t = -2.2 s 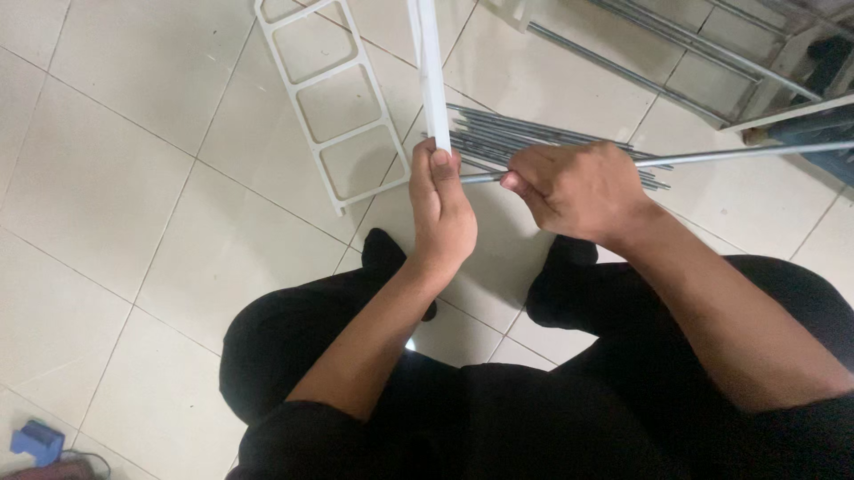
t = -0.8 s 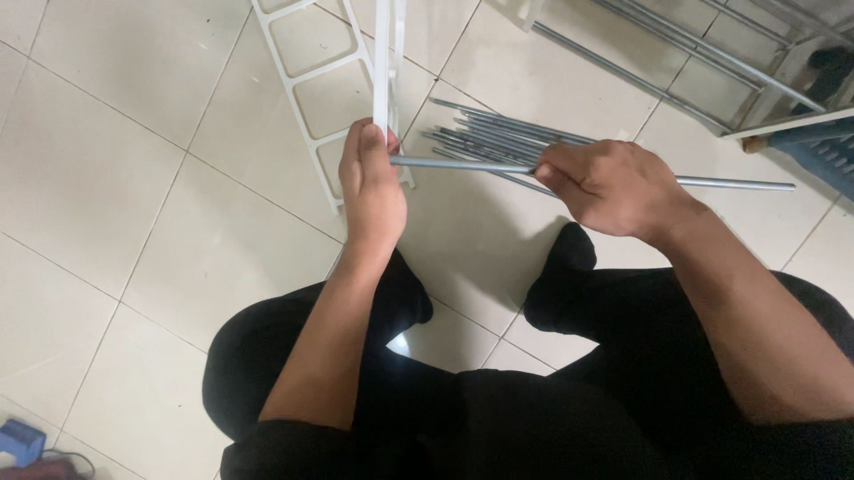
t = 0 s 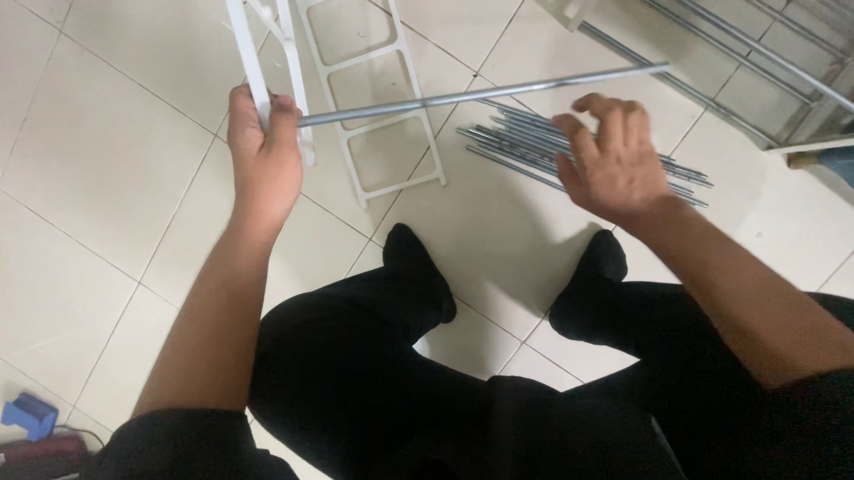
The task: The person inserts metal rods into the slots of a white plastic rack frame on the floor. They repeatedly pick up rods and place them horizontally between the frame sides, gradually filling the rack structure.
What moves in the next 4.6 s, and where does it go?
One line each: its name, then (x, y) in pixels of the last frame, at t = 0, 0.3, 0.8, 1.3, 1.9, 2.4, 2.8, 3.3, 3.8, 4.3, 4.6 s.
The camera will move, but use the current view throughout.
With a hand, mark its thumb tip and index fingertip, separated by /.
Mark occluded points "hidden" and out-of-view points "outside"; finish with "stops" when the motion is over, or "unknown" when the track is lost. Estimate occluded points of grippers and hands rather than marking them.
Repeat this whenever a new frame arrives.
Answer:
white plastic rack side frame: (267, 47) (242, 64) (242, 82) (232, 81) (245, 60) (224, 68) (226, 79) (277, 94) (305, 82) (282, 93) (282, 98)
white plastic rack side frame: (370, 83) (370, 83) (382, 104) (471, 44) (493, 28) outside (439, 2) (481, 73) (467, 72) (498, 68) (495, 67)
gray metal rod: (480, 93) (443, 69) (404, 117) (407, 80) (425, 116) (361, 136) (347, 152) (392, 166) (412, 156) (381, 157) (381, 161)
left hand: (281, 104)/(281, 105) (285, 128)/(284, 125) (290, 151)/(280, 144) (254, 153)/(256, 147) (319, 166)/(280, 131) (462, 98)/(438, 104) (459, 97)/(411, 138) (493, 110)/(478, 106) (533, 133)/(527, 115) (523, 130)/(518, 114) (516, 133)/(515, 119)
right hand: (567, 158)/(566, 117) (462, 189)/(452, 169) (451, 207)/(451, 200) (508, 126)/(506, 100) (513, 51)/(506, 54) (494, 44)/(493, 43) (517, 12)/(514, 5) (555, 130)/(556, 112) (569, 100)/(535, 111) (562, 100)/(535, 107) (559, 103)/(533, 107)

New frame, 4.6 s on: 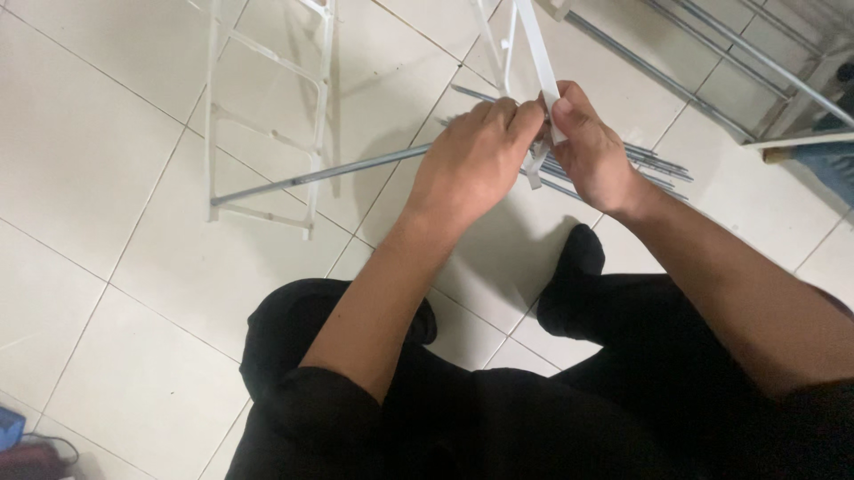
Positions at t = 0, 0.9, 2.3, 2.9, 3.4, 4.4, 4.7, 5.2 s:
white plastic rack side frame: (271, 91) (225, 21) (193, 16) (166, 41) (165, 39) (238, 20) (243, 36) (249, 35)
white plastic rack side frame: (520, 60) outside outside outside (491, 10) outside outside outside
gray metal rod: (378, 161) (430, 73) (335, 91) (323, 99) (315, 81) (428, 89) stops
left hand: (520, 134)/(520, 120) (571, 69)/(546, 62) (528, 104)/(491, 112) (531, 103)/(491, 108) (505, 93)/(478, 97) (413, 116)/(387, 130) (421, 115)/(397, 132) (308, 131)/(279, 143)
right hand: (566, 104)/(535, 108) (599, 25)/(561, 20) (542, 69)/(515, 95) (546, 61)/(512, 96) (515, 49)/(509, 76) (569, 33)/(587, 4) (541, 41)/(586, 21) (539, 50)/(572, 38)

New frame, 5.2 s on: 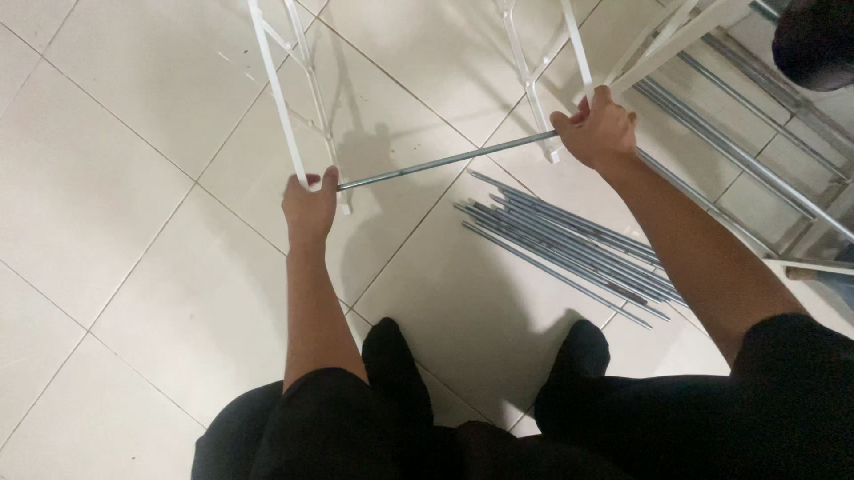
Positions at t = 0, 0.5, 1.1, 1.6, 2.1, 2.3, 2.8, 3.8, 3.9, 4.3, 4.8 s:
white plastic rack side frame: (296, 87) (294, 96) (298, 89) (297, 72) (293, 84) (296, 94) (289, 106) (289, 106) (289, 106) (289, 106) (297, 73)
white plastic rack side frame: (551, 64) (545, 66) (545, 61) (549, 54) (549, 61) (548, 62) (552, 82) (575, 56) stops
gray metal rod: (450, 159) (440, 158) (442, 150) (440, 146) (441, 149) (434, 156) (450, 119) stops
gray metal rod: hidden hidden hidden hidden hidden hidden (572, 226) (580, 202) (575, 196) (555, 179) (512, 173)
left hand: (333, 168)/(304, 175) (334, 184)/(319, 189) (334, 176)/(312, 181) (328, 163)/(296, 182) (314, 162)/(294, 181) (315, 163)/(293, 184) (369, 184)/(303, 158) (487, 228)/(484, 204) (480, 220)/(475, 202) (360, 196)/(319, 184) (360, 189)/(322, 167)
right hand: (554, 117)/(586, 110) (573, 116)/(586, 113) (554, 113)/(593, 98) (530, 145)/(593, 111) (530, 137)/(587, 122) (530, 138)/(586, 121) (571, 149)/(606, 94) (568, 206)/(574, 194) (573, 205)/(568, 187) (521, 181)/(524, 170) (475, 187)/(464, 171)

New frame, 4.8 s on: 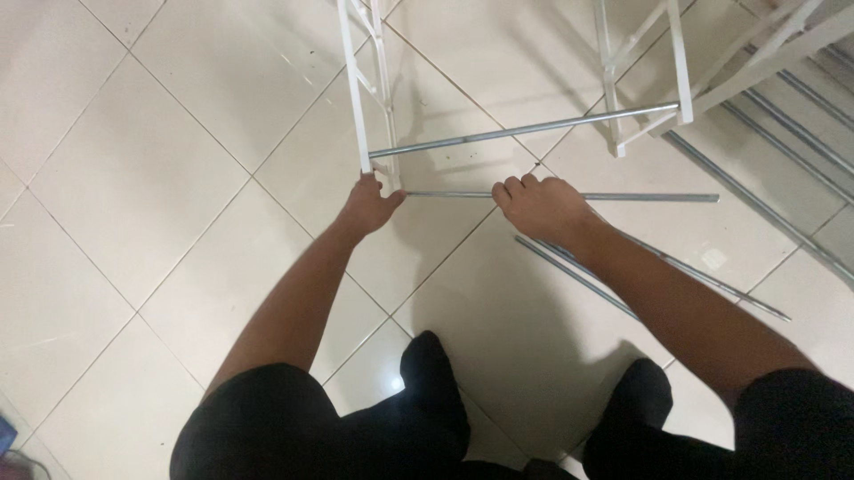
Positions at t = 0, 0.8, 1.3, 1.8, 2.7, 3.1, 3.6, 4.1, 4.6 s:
white plastic rack side frame: (370, 83) (332, 113) (305, 136) (302, 146) (287, 148) (288, 148) (261, 156) (253, 161) (246, 166)
white plastic rack side frame: (643, 67) (643, 67) (680, 65) (673, 66) (649, 75) (627, 84) stops
gray metal rod: (523, 129) (523, 129) (524, 87) (519, 87) (502, 105) (488, 128) (473, 114) (465, 118) (462, 114)
gray metal rod: (560, 196) (542, 184) (542, 167) (542, 155) (495, 170) (483, 176) (491, 175) (503, 169) (487, 166)
left hand: (403, 191)/(369, 165) (377, 179)/(370, 169) (369, 176)/(363, 164) (370, 175)/(363, 165) (369, 183)/(345, 169) (362, 183)/(345, 175) (377, 188)/(331, 173) stops
right hand: (520, 205)/(511, 187) (510, 184)/(511, 184) (508, 165)/(509, 168) (510, 155)/(509, 156) (467, 173)/(480, 174) (461, 186)/(469, 183) (444, 182)/(455, 184) (427, 178)/(441, 175) (423, 174)/(436, 174)

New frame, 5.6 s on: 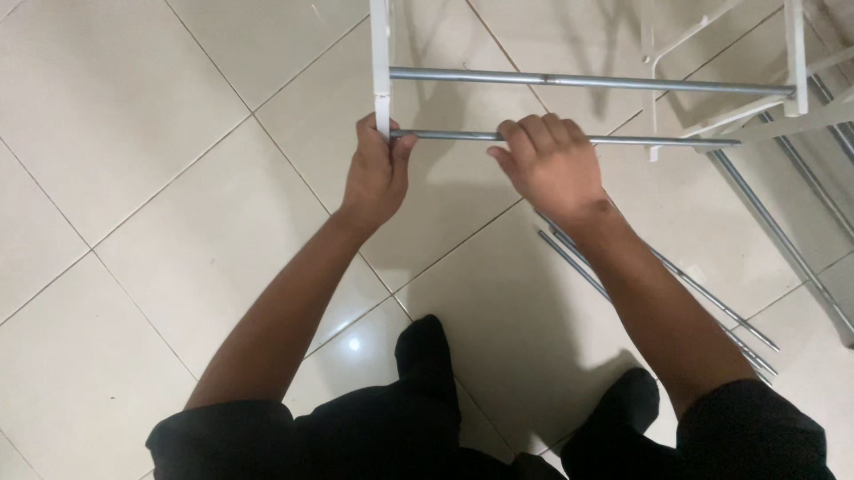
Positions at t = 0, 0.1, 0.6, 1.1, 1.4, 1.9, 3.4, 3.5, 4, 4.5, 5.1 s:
white plastic rack side frame: (382, 60) (355, 60) (347, 69) (359, 75) (358, 90) (345, 83) (314, 63) (314, 63) (314, 63) (286, 61) (261, 65)
white plastic rack side frame: (727, 69) (706, 71) (698, 79) (694, 69) (683, 80) (678, 84) (636, 94) (634, 95) (631, 93) (621, 99) (621, 105)
gray metal rod: (591, 81) (560, 76) (547, 85) (561, 94) (553, 106) (535, 104) (463, 119) (463, 119) (463, 119) (438, 100) (414, 87)
gray metal rod: (564, 137) (545, 129) (528, 145) (539, 162) (537, 160) (523, 140) (464, 141) (464, 141) (446, 153) (432, 129) (421, 118)
left hand: (407, 137)/(386, 124) (386, 133)/(368, 122) (385, 139)/(357, 126) (402, 151)/(371, 132) (395, 155)/(365, 132) (374, 141)/(355, 132) (450, 190)/(428, 161) (492, 189)/(495, 167) (568, 196)/(564, 175) (561, 172)/(590, 157) (585, 150)/(571, 150)
right hand: (496, 149)/(508, 132) (534, 138)/(550, 121) (535, 151)/(545, 156) (476, 162)/(494, 158) (474, 159)/(489, 170) (503, 152)/(523, 141) (611, 144)/(636, 126) (612, 139)/(625, 127) (616, 140)/(614, 134) (607, 144)/(603, 143) (603, 144)/(607, 137)

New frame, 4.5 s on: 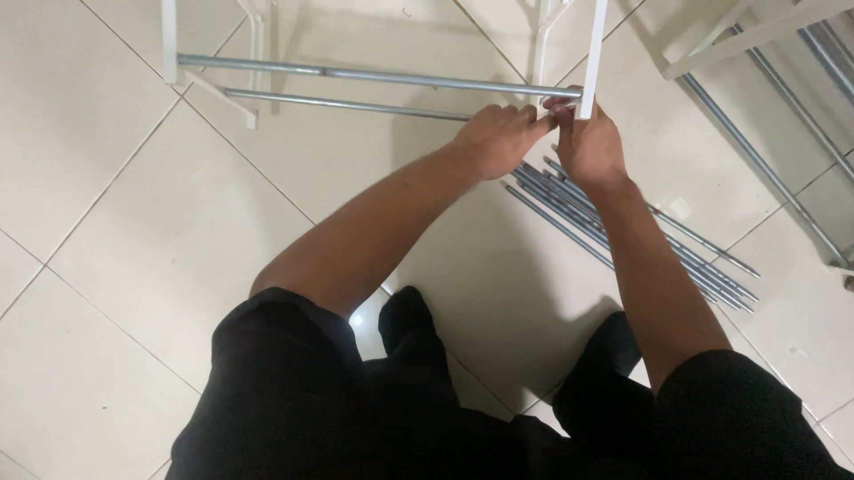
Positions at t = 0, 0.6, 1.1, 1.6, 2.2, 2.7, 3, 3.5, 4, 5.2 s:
white plastic rack side frame: (213, 51) (186, 57) (191, 66) (204, 77) (272, 83) (262, 71) (261, 66) (252, 57) (254, 53) (269, 45)
white plastic rack side frame: (568, 56) (567, 62) (563, 63) (560, 68) (605, 56) (595, 43) (604, 38) (592, 31) (593, 24) (610, 30)
gray metal rod: (380, 76) (355, 66) (355, 68) (362, 77) (443, 82) (431, 94) (441, 89) (433, 92) (437, 80) (451, 65)
gray metal rod: (387, 109) (372, 99) (374, 102) (381, 105) (441, 101) (430, 111) (435, 107) (429, 109) (432, 98) (448, 92)
left hand: (521, 139)/(548, 121) (541, 114)/(528, 115) (541, 115)/(528, 115) (543, 112)/(540, 101) (332, 163)/(278, 155) (341, 118)/(264, 117) (338, 116)/(280, 109) (330, 115)/(276, 112) (330, 106)/(271, 105) (453, 222)/(443, 186)
right hand: (559, 105)/(556, 104) (555, 105)/(558, 97) (554, 101)/(558, 94) (555, 96)/(558, 91) (559, 75)/(591, 71) (555, 88)/(580, 85) (569, 90)/(588, 84) (564, 81)/(581, 79) (548, 74)/(582, 62) (568, 205)/(582, 190)

